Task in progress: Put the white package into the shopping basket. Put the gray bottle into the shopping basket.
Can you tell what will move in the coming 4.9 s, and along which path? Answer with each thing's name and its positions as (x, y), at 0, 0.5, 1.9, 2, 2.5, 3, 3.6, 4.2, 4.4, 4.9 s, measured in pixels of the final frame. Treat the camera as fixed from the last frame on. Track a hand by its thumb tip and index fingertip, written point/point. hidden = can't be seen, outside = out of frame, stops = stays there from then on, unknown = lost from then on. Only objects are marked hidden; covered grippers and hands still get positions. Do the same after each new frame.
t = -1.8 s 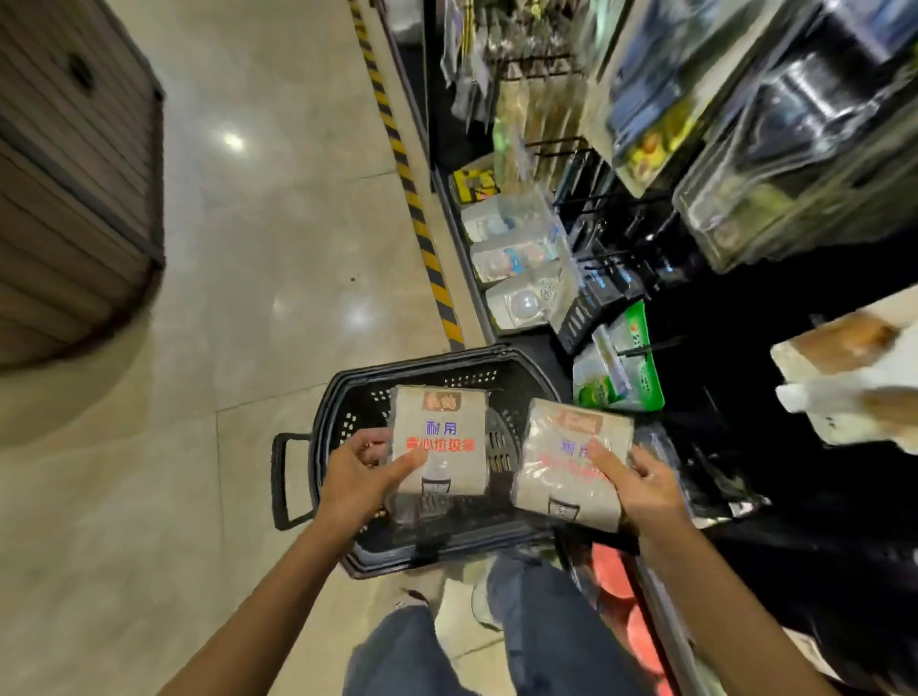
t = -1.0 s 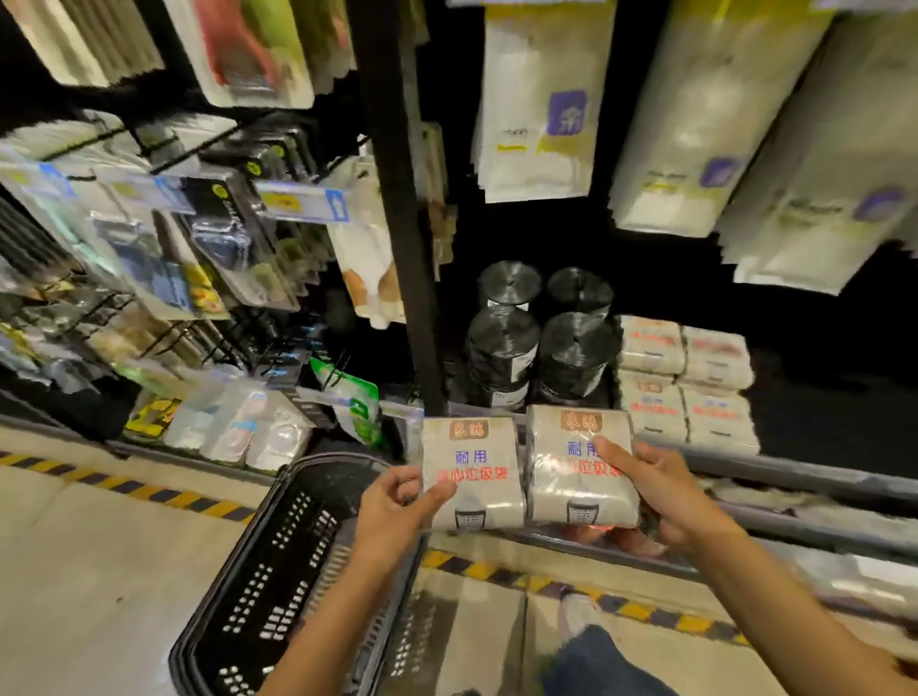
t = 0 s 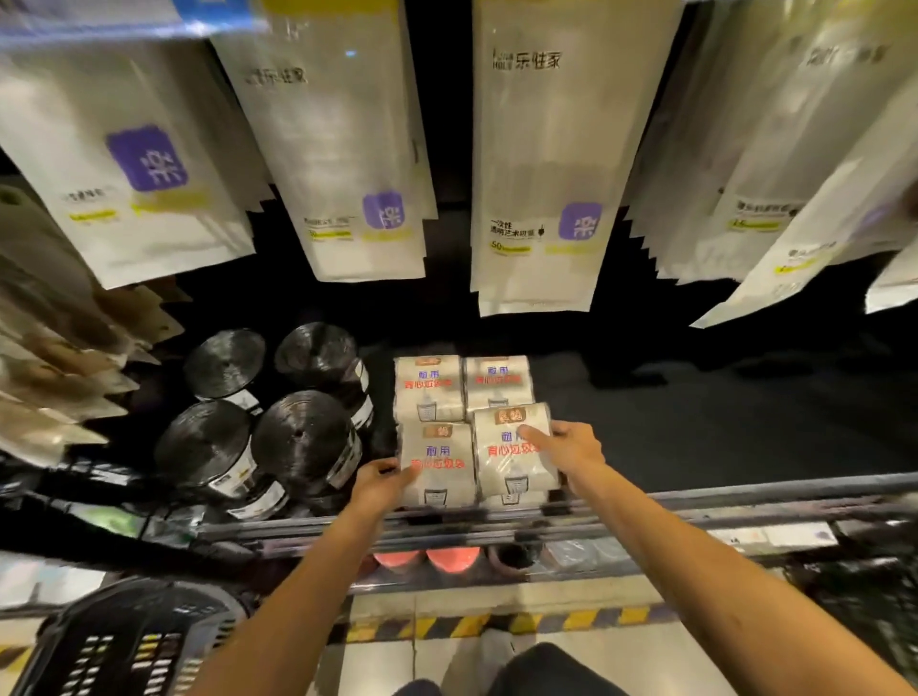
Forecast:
left hand: (419, 472)/(409, 468) (415, 463)/(404, 460) (512, 684)/(518, 622) outside/(558, 651) outside outside outside outside outside outside/(889, 643)
right hand: (517, 424)/(527, 430) (523, 437)/(532, 442) outside/(619, 681) outside outside outside outside outside outside outside

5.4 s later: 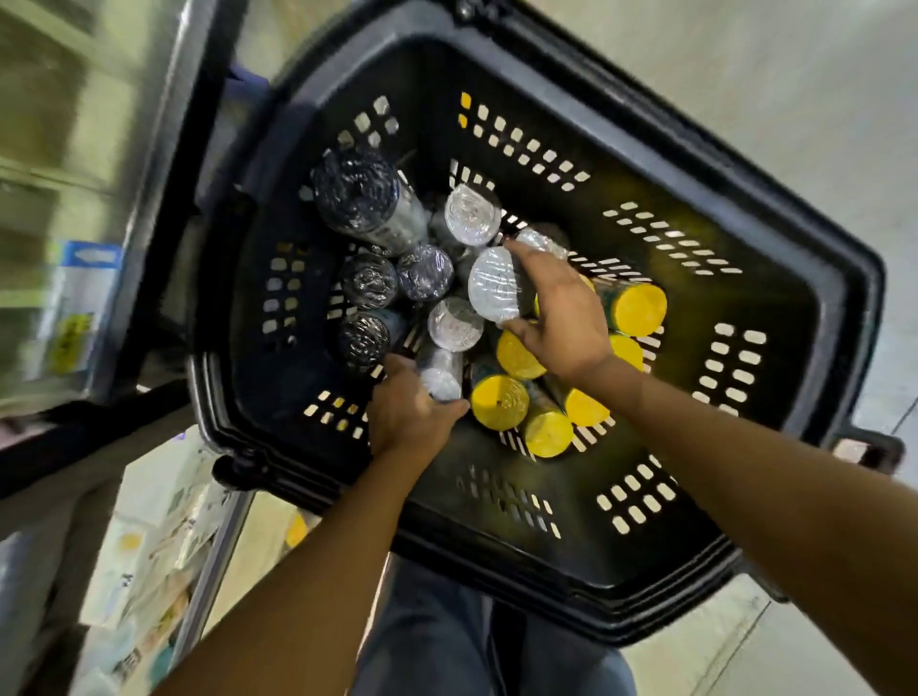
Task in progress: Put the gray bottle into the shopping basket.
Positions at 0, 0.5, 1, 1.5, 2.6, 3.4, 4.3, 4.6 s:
gray bottle with pale lid: (440, 376) (421, 492) hidden hidden hidden hidden hidden hidden
gray bottle with pale lid: (499, 284) (625, 469) hidden hidden hidden hidden hidden hidden
left hand: (468, 400)/(413, 366) (481, 588)/(368, 465) unknown
right hand: (502, 322)/(511, 241) (594, 606)/(658, 367) unknown

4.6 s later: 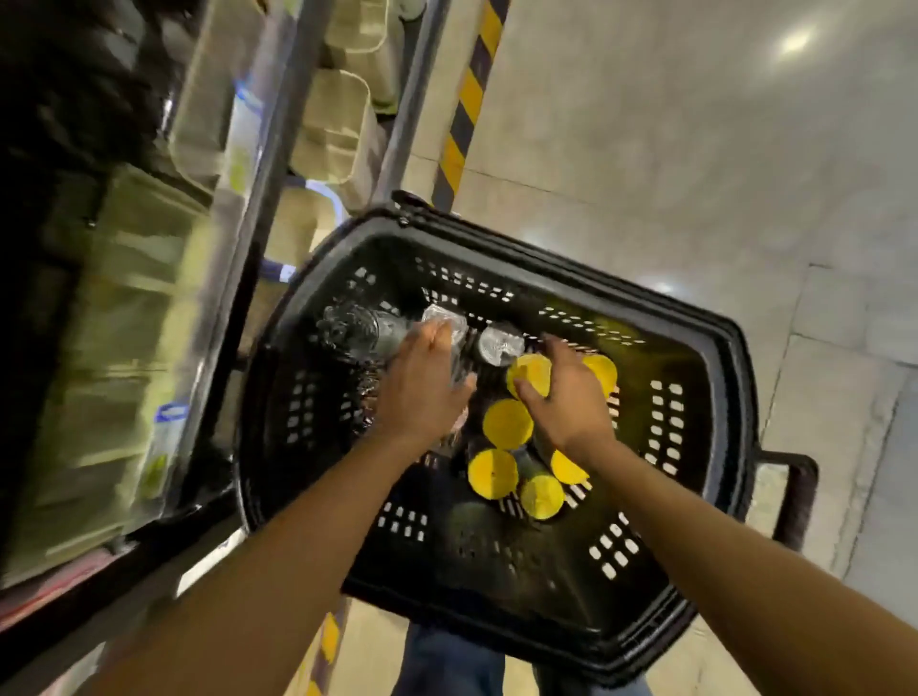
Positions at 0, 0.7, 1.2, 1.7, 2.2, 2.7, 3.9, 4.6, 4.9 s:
gray bottle with pinkish lid: (443, 324) (447, 322) (457, 352) (372, 574) hidden hidden hidden hidden hidden
gray bottle with pale lid: (499, 346) (500, 344) (510, 357) (597, 676) hidden hidden hidden hidden hidden
left hand: (473, 368)/(446, 310) (455, 344)/(438, 302) (471, 371)/(443, 310) (470, 661)/(291, 452) unknown
right hand: (517, 375)/(545, 332) (482, 359)/(518, 341) (491, 385)/(521, 334) outside/(576, 556) unknown

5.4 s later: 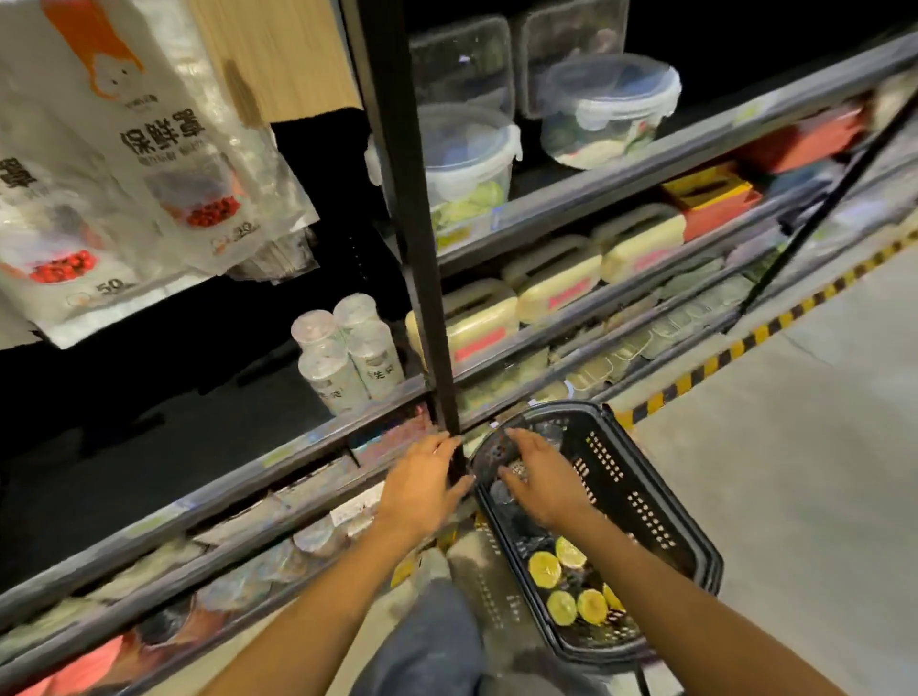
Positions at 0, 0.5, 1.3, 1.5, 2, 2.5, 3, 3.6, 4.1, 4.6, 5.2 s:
gray bottle with pinkish lid: (502, 492) (502, 492) (545, 516) (545, 521) (539, 520) (549, 484) (523, 446) (378, 411) (292, 261) (315, 238) (338, 245)
gray bottle with dark lid: hidden (547, 481) (547, 481) (544, 484) (550, 483) (603, 467) (597, 428) (468, 412) (364, 346) (336, 336) (333, 326)
left hand: (475, 469)/(463, 425) (549, 463)/(535, 433) (563, 524)/(531, 503) (563, 528)/(531, 506) (559, 523)/(529, 508) (570, 493)/(544, 468) (541, 456)/(519, 412) (395, 390)/(346, 345) (309, 248)/(259, 218) (332, 230)/(299, 210) (350, 240)/(325, 218)
right hand: (497, 462)/(507, 425) (602, 476)/(622, 455) (550, 493)/(563, 477) (535, 496)/(549, 478) (539, 491)/(554, 478) (585, 474)/(608, 463) (573, 434)/(597, 416) (448, 407)/(467, 368) (334, 340)/(357, 312) (310, 335)/(329, 309) (304, 326)/(325, 299)

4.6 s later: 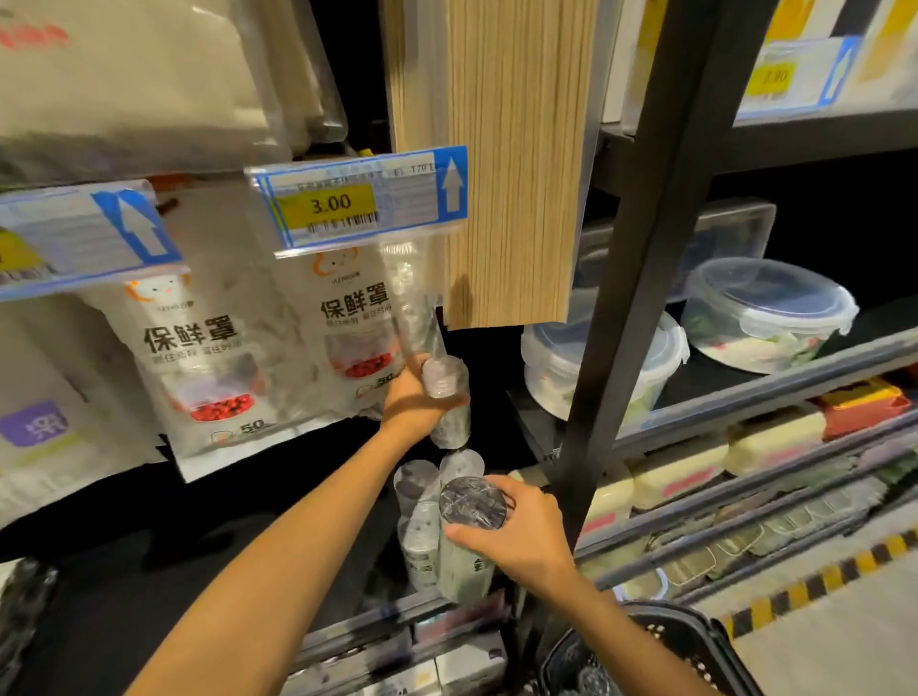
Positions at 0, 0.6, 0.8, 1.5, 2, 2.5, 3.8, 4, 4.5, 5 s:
gray bottle with pinkish lid: (448, 399) (460, 401) (458, 422) (446, 436) stops
gray bottle with dark lid: (469, 534) (464, 518) (469, 517) (470, 531) (436, 607) (364, 670) (344, 572) stops
left hand: (469, 396)/(438, 369) (476, 400)/(452, 371) (480, 426)/(446, 404) (466, 437)/(434, 425) (386, 522)/(356, 481) (273, 666)/(242, 613) (284, 636)/(281, 593) (312, 673)/(311, 622) outside outside/(644, 666)
right hand: (443, 530)/(462, 496) (436, 514)/(456, 478) (442, 514)/(465, 477) (442, 537)/(465, 488) (406, 624)/(423, 566) (329, 688)/(352, 619) (325, 602)/(355, 572) (371, 667)/(406, 610) outside outside

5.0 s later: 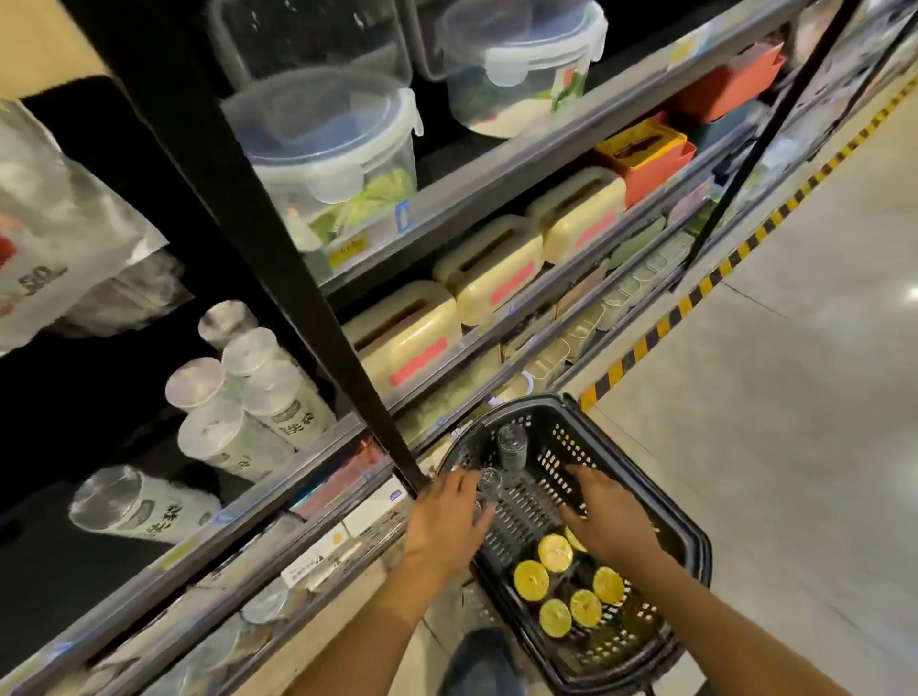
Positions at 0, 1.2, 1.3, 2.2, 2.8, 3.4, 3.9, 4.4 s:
gray bottle with dark lid: hidden (482, 499) (483, 500) (493, 526) outside outside outside (4, 559)
large gray bottle with dark lid: (512, 446) (513, 441) (514, 441) (540, 457) (319, 568) outside (15, 412) (94, 445)
left hand: (495, 493)/(477, 457) (486, 509)/(463, 490) (489, 509)/(463, 493) (501, 526)/(457, 489) outside outside outside (59, 551)/(20, 497)
right hand: (553, 500)/(566, 458) (498, 453)/(519, 432) (498, 454)/(519, 432) (528, 483)/(537, 433) (236, 678)/(237, 508) outside outside (35, 469)/(54, 414)

